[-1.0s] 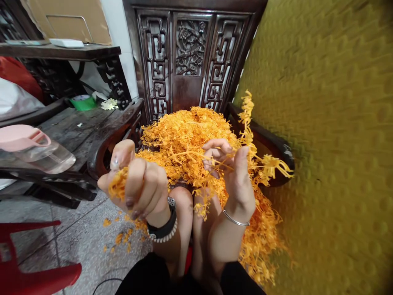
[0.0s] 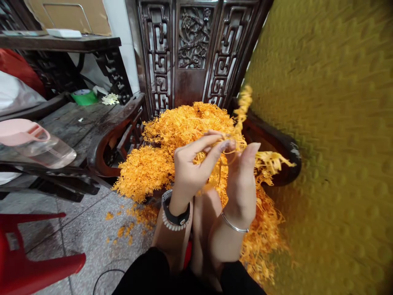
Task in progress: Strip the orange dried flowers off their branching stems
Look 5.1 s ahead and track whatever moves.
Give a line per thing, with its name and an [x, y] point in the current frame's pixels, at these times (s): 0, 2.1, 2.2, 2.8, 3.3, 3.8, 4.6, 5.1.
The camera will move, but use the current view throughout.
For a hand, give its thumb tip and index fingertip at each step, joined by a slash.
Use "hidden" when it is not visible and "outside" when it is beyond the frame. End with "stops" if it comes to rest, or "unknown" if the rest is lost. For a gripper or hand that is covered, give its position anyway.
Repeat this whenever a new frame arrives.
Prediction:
orange branching flower stem: [239, 149] [249, 164] [282, 154] [246, 180] [233, 185] [248, 183] [238, 149] [243, 147]
handful of orange flower heads: [200, 157] [217, 169] [179, 161] [162, 168] [179, 163] [159, 162] [188, 173] [185, 159]
left hand: [225, 147]/[229, 138] [215, 158]/[221, 175] [192, 144]/[207, 162] [157, 147]/[175, 162] [207, 158]/[192, 179] [124, 131]/[154, 155] [219, 171]/[206, 189] [187, 138]/[194, 167]
right hand: [245, 146]/[218, 137] [299, 142]/[261, 174] [288, 143]/[272, 172] [221, 185]/[245, 196] [208, 182]/[225, 195] [216, 152]/[224, 171] [226, 183]/[227, 182] [264, 144]/[244, 177]

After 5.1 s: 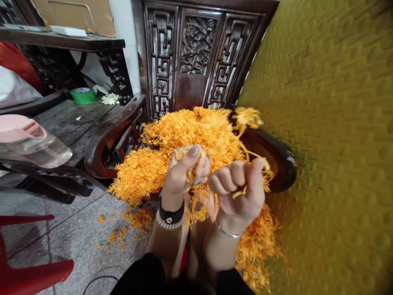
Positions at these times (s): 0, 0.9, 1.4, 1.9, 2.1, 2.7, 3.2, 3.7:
orange branching flower stem: [247, 154] [225, 155] [218, 172] [225, 174] [230, 164] [231, 160] [279, 180] [224, 181]
handful of orange flower heads: [189, 164] [194, 165] [188, 163] [181, 161] [192, 166] [189, 163] [175, 171] [203, 167]
left hand: [193, 143]/[197, 172] [225, 169]/[219, 170] unknown
right hand: [269, 153]/[247, 184] [224, 156]/[218, 163] [228, 167]/[233, 191] [242, 162]/[243, 184] [235, 163]/[234, 186] [227, 160]/[229, 184] [290, 168]/[259, 194] [206, 172]/[216, 190]

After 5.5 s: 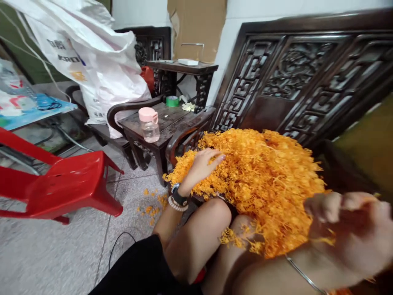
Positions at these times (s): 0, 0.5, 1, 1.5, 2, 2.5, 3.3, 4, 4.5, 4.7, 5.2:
orange branching flower stem: hidden [384, 251] [383, 207] hidden hidden hidden hidden hidden hidden hidden hidden
orange branching flower stem: hidden hidden [287, 172] [302, 173] [292, 172] [301, 176] [308, 176] [341, 202] [284, 179] [297, 174] [278, 185]
left hand: [222, 158]/[223, 154] [282, 245]/[274, 235] [278, 158]/[270, 163] [302, 165]/[307, 174] [288, 172]/[289, 165] [282, 173]/[283, 170] [304, 180]/[311, 167] [321, 206]/[286, 212] [300, 173]/[282, 188] [320, 200]/[280, 186] [310, 193]/[282, 184]

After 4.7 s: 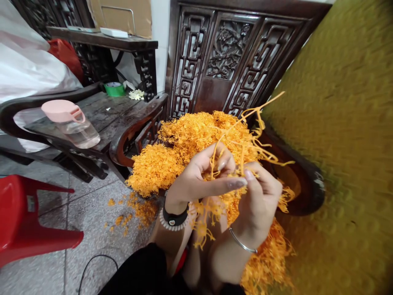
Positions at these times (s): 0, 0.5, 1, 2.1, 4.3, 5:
orange branching flower stem: [230, 152] [217, 166] [234, 180] [225, 169] hidden hidden
orange branching flower stem: hidden hidden hidden hidden [198, 136] [242, 173]
left hand: [246, 177]/[217, 168] [241, 168]/[220, 165] [252, 200]/[235, 200] [233, 142]/[211, 165] [197, 132]/[211, 119] [230, 147]/[223, 173]
right hand: [244, 171]/[239, 186] [240, 173]/[230, 185] [249, 171]/[240, 175] [240, 167]/[227, 172] [201, 157]/[205, 169] [297, 169]/[271, 196]

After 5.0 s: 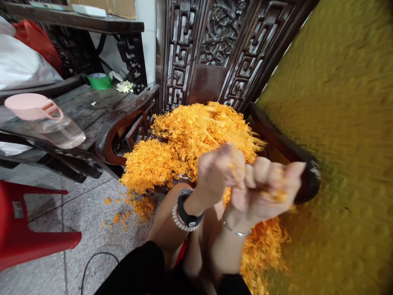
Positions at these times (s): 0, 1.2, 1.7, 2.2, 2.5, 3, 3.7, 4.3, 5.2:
orange branching flower stem: [239, 168] [191, 158] [211, 150] [249, 161] [246, 161] [237, 163] [214, 155] [221, 151] [224, 156]
left hand: [226, 140]/[218, 169] [222, 137]/[230, 136] [243, 143]/[232, 169] [250, 162]/[233, 174] [237, 141]/[228, 166] [226, 135]/[237, 157] [194, 124]/[201, 144] [243, 135]/[223, 158] [226, 129]/[213, 153]
right hand: [301, 162]/[270, 191] [222, 154]/[210, 165] [266, 149]/[247, 166] [279, 158]/[247, 164] [248, 153]/[238, 174] [230, 178]/[234, 196] [270, 147]/[263, 165] [245, 152]/[234, 169] [231, 155]/[229, 171]

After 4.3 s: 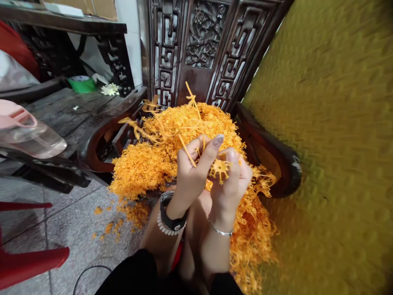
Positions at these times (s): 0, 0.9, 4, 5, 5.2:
left hand: [224, 135]/[208, 159] [209, 129]/[199, 154] [254, 229]/[274, 231] [302, 245]/[291, 241] [322, 246]/[321, 243]
right hand: [228, 152]/[220, 168] [215, 155]/[215, 171] outside [258, 222]/[267, 216] unknown

